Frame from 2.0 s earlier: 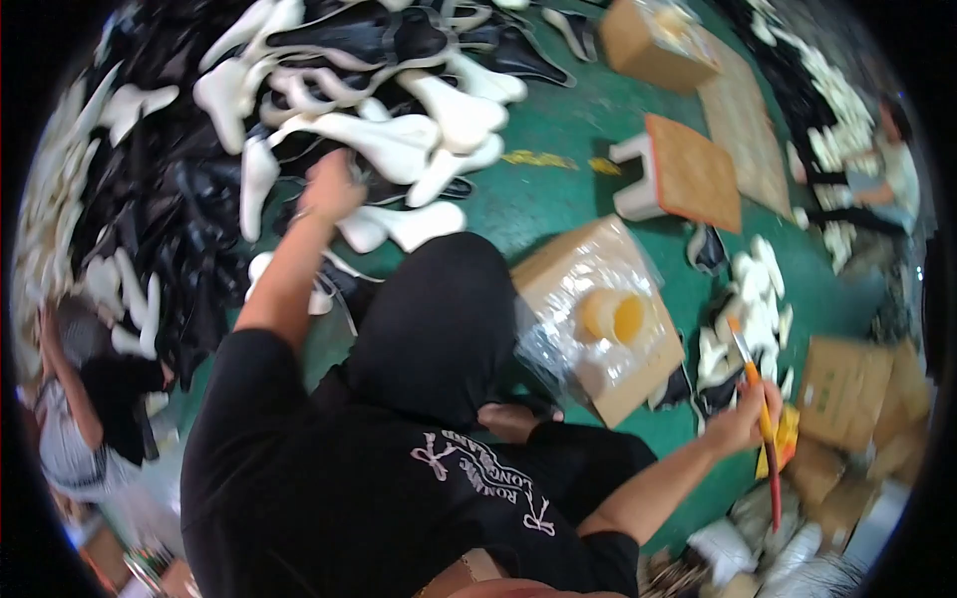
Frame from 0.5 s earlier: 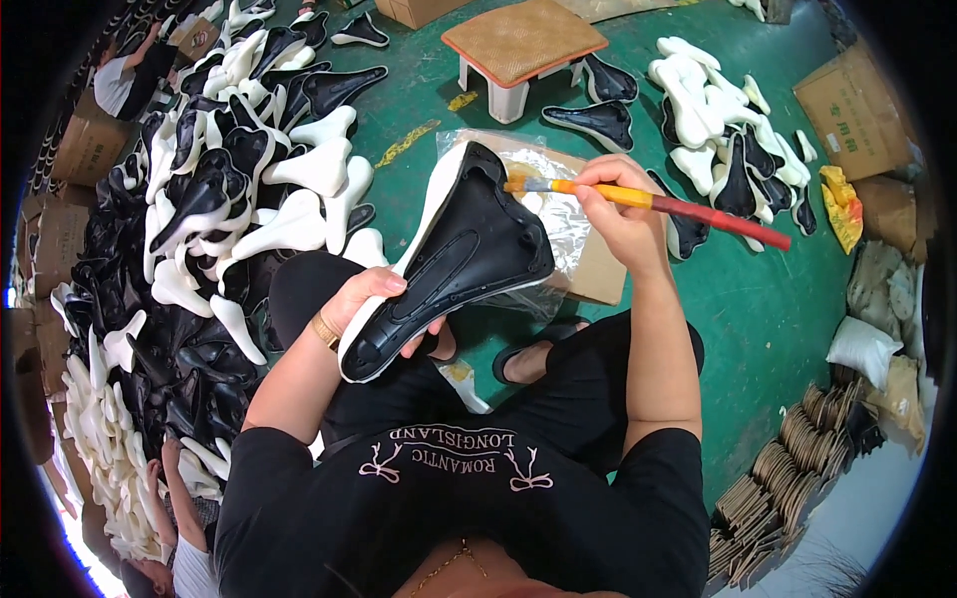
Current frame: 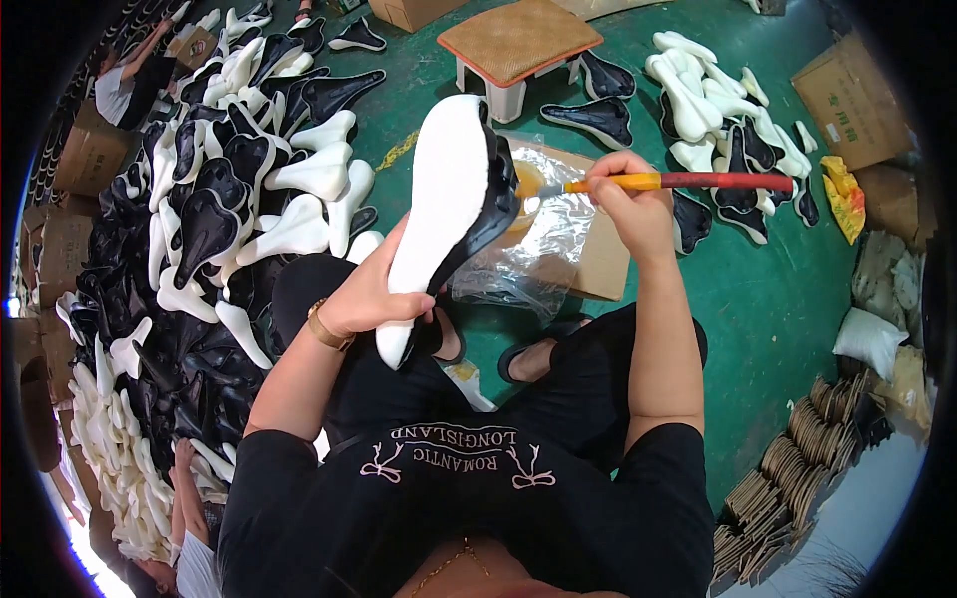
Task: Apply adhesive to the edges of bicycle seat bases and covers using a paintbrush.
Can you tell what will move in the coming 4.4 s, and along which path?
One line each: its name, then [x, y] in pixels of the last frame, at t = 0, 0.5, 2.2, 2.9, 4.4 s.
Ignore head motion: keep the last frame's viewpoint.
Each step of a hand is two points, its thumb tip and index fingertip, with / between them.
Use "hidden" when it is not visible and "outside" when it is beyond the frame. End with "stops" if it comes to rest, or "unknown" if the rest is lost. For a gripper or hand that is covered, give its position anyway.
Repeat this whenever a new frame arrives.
paintbrush with red and yellow handle: [655, 181] [646, 176] [646, 176] [612, 181] [668, 200]
white foam bicycle seat with black base: [452, 217] [454, 203] [392, 260] [437, 217] [426, 144]
left hand: [426, 305]/[433, 220] [439, 281]/[435, 203] [462, 220]/[472, 181] [459, 166]/[465, 148] [401, 120]/[387, 83]
right hand: [587, 187]/[588, 181] [584, 173]/[586, 168] [577, 175]/[578, 174] [565, 187]/[569, 183] [615, 189]/[621, 179]

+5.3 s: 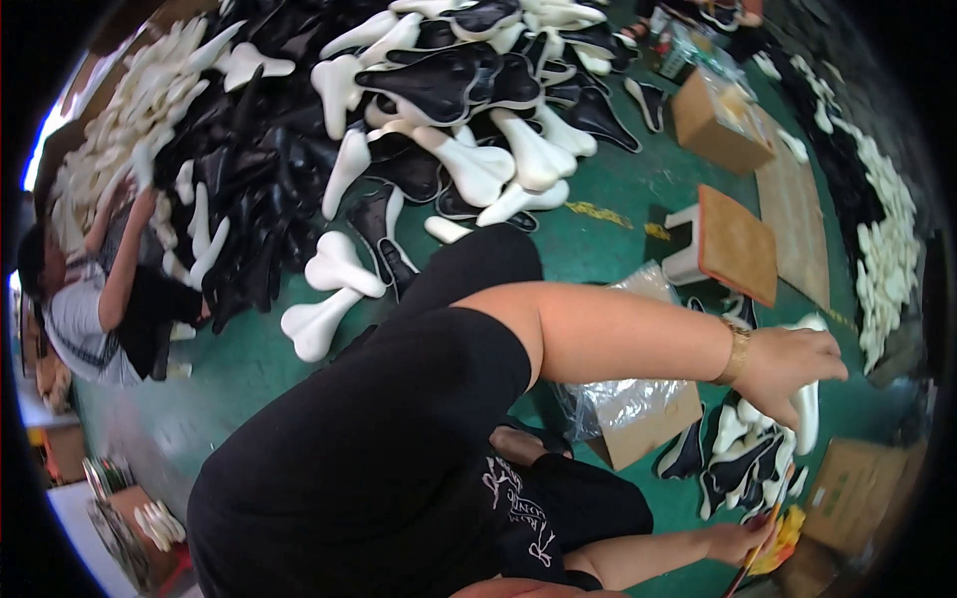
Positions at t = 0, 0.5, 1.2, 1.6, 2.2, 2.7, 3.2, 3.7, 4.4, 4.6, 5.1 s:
paintbrush with red and yellow handle: [766, 531] [765, 481] [745, 469] [728, 485] [701, 417] [724, 455] [728, 453] [736, 442] [737, 445] [731, 445] [729, 466]
white foam bicycle seat with black base: hidden [409, 286] [427, 228] [428, 234] [648, 377] [673, 412] [625, 373] [544, 233] [406, 172] [624, 251] [688, 387]
left hand: [792, 415]/[833, 353] [400, 85]/[394, 50] [418, 265]/[421, 244] [437, 241]/[441, 247] [565, 311]/[566, 340] [610, 365]/[604, 367] [613, 410]/[639, 365] [555, 258]/[564, 235] [404, 160]/[429, 178] [517, 241]/[542, 217] [584, 377]/[622, 323]
right hand: [773, 526]/[776, 523] [774, 466]/[773, 464] [747, 437]/[751, 437] [724, 451]/[728, 448] [679, 388]/[681, 387] [697, 410]/[702, 410] [704, 432]/[705, 433] [724, 419]/[722, 418] [728, 421]/[729, 417] [721, 416]/[724, 414] [719, 427]/[726, 425]

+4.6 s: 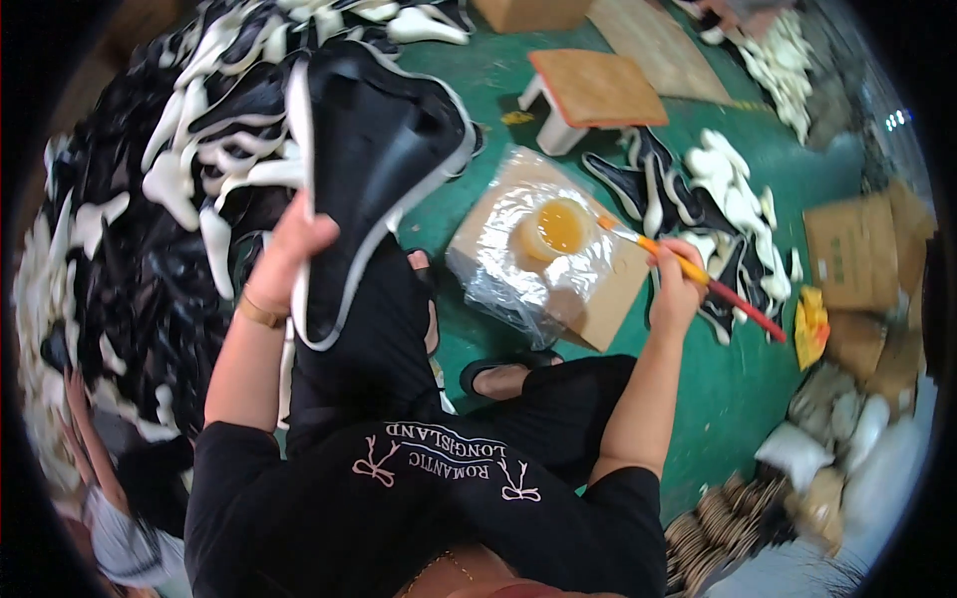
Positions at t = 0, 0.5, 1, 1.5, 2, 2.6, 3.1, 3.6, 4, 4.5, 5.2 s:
paintbrush with red and yellow handle: [691, 271] [698, 293] [684, 289] [693, 276] [644, 292] [633, 295] [626, 248] [676, 273] [667, 261] [675, 256] [679, 261]
white foam bicycle seat with black base: [366, 167] [524, 237] [529, 221] [534, 199] [543, 188] [539, 185] [434, 152] [444, 160] [450, 219] [483, 268] [500, 254]
left hand: [331, 219]/[357, 180] [485, 294]/[497, 221] [490, 291]/[509, 208] [521, 263]/[508, 179] [527, 211]/[525, 169] [523, 194]/[524, 166] [445, 176]/[490, 172] [503, 221]/[498, 235] [501, 244]/[521, 211] [518, 252]/[542, 213] [537, 234]/[558, 198]
right hand: [662, 249]/[664, 246] [662, 261]/[669, 255] [633, 271]/[636, 268] [649, 249]/[650, 245] [590, 270]/[595, 263] [591, 262]/[596, 254] [593, 237]/[598, 233] [625, 243]/[631, 238] [618, 240]/[619, 237] [623, 238]/[622, 236] [631, 241]/[632, 237]

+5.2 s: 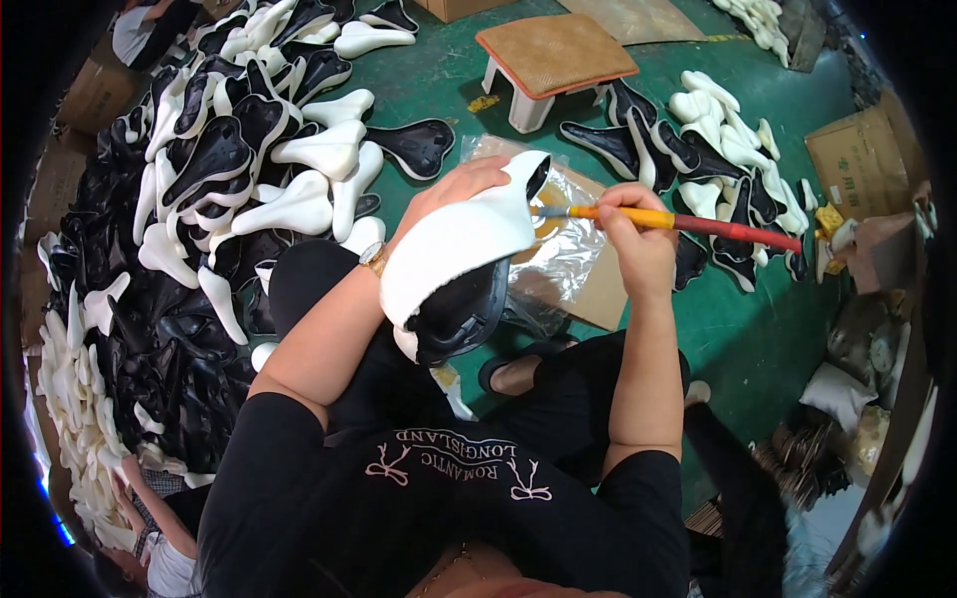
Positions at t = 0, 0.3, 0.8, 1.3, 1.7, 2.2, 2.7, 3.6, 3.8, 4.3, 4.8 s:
paintbrush with red and yellow handle: [664, 220] [653, 243] [609, 291] [652, 275] [634, 213] [640, 195] [673, 205] [666, 249] [623, 245] [672, 241] [705, 261]
white foam bicycle seat with black base: [461, 257] [457, 253] [435, 215] [409, 193] [339, 107] [458, 75] [510, 84] [453, 174] [462, 188] [475, 169] [521, 144]
left hand: [498, 225]/[508, 182] [493, 218]/[504, 177] [462, 169]/[458, 130] [422, 149]/[425, 111] [360, 115]/[369, 116] [426, 94]/[436, 77] [444, 93]/[467, 62] [401, 164]/[429, 128] [423, 174]/[445, 147] [420, 164]/[449, 126] [464, 156]/[465, 113]
right hand: [603, 209]/[604, 204] [587, 244]/[586, 237] [532, 305]/[531, 298] [593, 256]/[599, 248] [570, 192]/[574, 192] [600, 192]/[603, 187] [614, 184]/[619, 182] [606, 227]/[612, 218] [574, 222]/[579, 211] [622, 216]/[630, 213] [669, 236]/[671, 236]

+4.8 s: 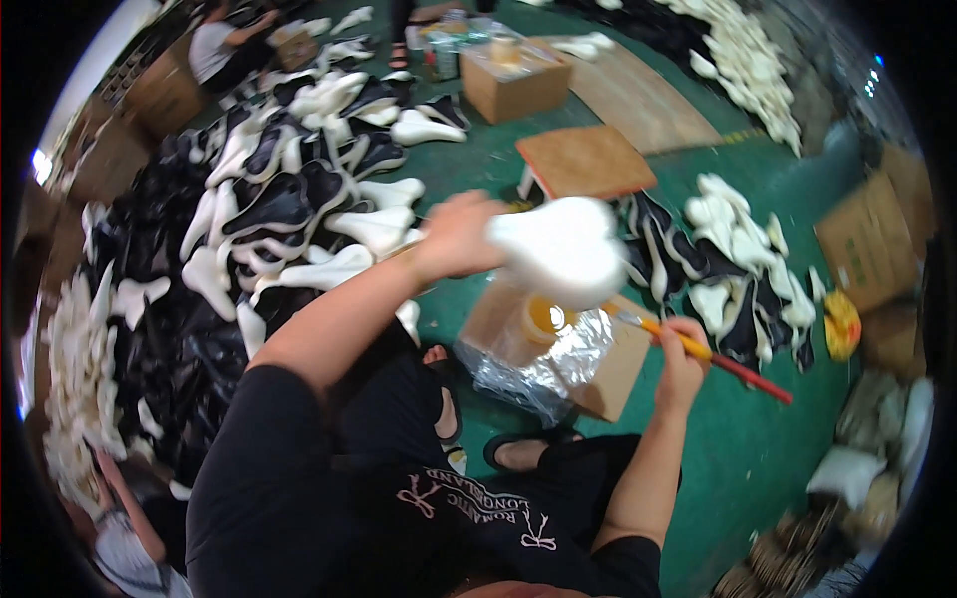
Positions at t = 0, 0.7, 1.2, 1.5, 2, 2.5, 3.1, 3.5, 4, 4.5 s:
paintbrush with red and yellow handle: [695, 348] [673, 314] [651, 305] [636, 325] [661, 335] [663, 343] [629, 320] [658, 326] [624, 348] [656, 327]
white foam bicycle seat with black base: [326, 271] [333, 272] [328, 275] [278, 219] [479, 346] [492, 334] [495, 307] [496, 293] [517, 282] [513, 266]
left hand: [499, 253]/[503, 215] [344, 314]/[332, 301] [307, 307]/[307, 280] [264, 267]/[312, 250] [455, 351]/[475, 358] [462, 350]/[486, 334] [461, 357]/[476, 295] [459, 349]/[477, 282] [500, 322]/[500, 271] [506, 264]/[515, 253]
right hand: [665, 329]/[666, 328] [656, 306]/[657, 299] [622, 297]/[624, 294] [592, 315]/[596, 310] [625, 317]/[628, 311] [610, 335]/[613, 331] [592, 316]/[594, 310] [613, 312]/[614, 308] [575, 333]/[577, 328] [606, 310]/[608, 306]

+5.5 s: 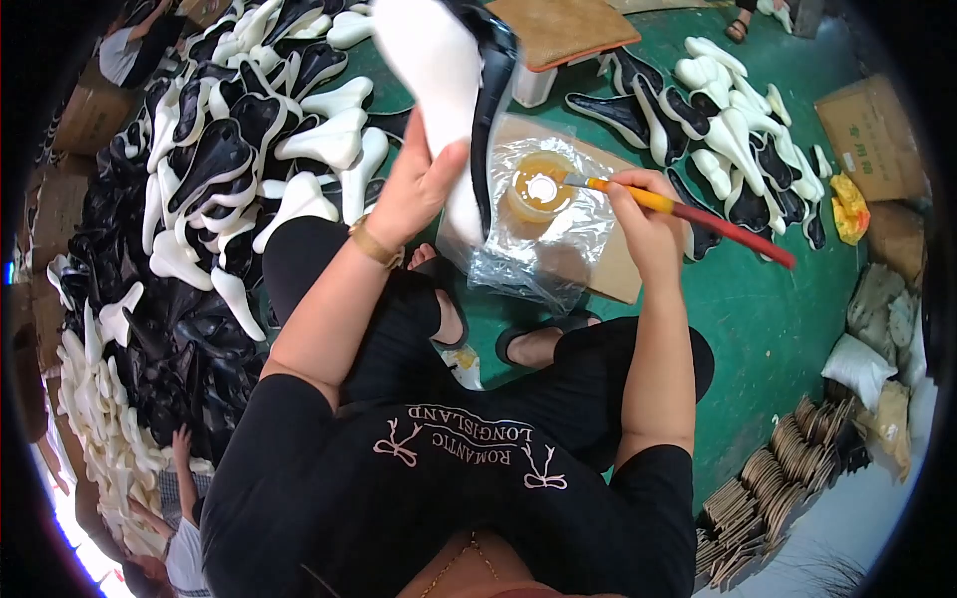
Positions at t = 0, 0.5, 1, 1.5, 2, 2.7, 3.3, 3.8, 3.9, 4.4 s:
paintbrush with red and yellow handle: [670, 206] [678, 207] [687, 199] [659, 190] [678, 204] [601, 247] [725, 232] [799, 261] [805, 242] [770, 190]
white foam bicycle seat with black base: [449, 97] [375, 173] [429, 254] [454, 228] [465, 222] [441, 157] [481, 145] [587, 101] [651, 46] hidden
left hand: [461, 141]/[460, 107] [454, 193]/[449, 159] [484, 224]/[498, 174] [487, 179]/[505, 149] [514, 183]/[527, 141] [468, 104]/[460, 71] [422, 138]/[440, 98] [545, 125]/[530, 68] [631, 93]/[605, 23] [295, 227]/[286, 209]
right hand: [610, 189]/[610, 189] [617, 183]/[622, 179] [624, 184]/[621, 182] [603, 182]/[603, 177] [610, 193]/[612, 190] [556, 258]/[560, 249] [684, 200]/[691, 191] [781, 228]/[783, 221] [809, 235]/[809, 227] [772, 181]/[769, 175]

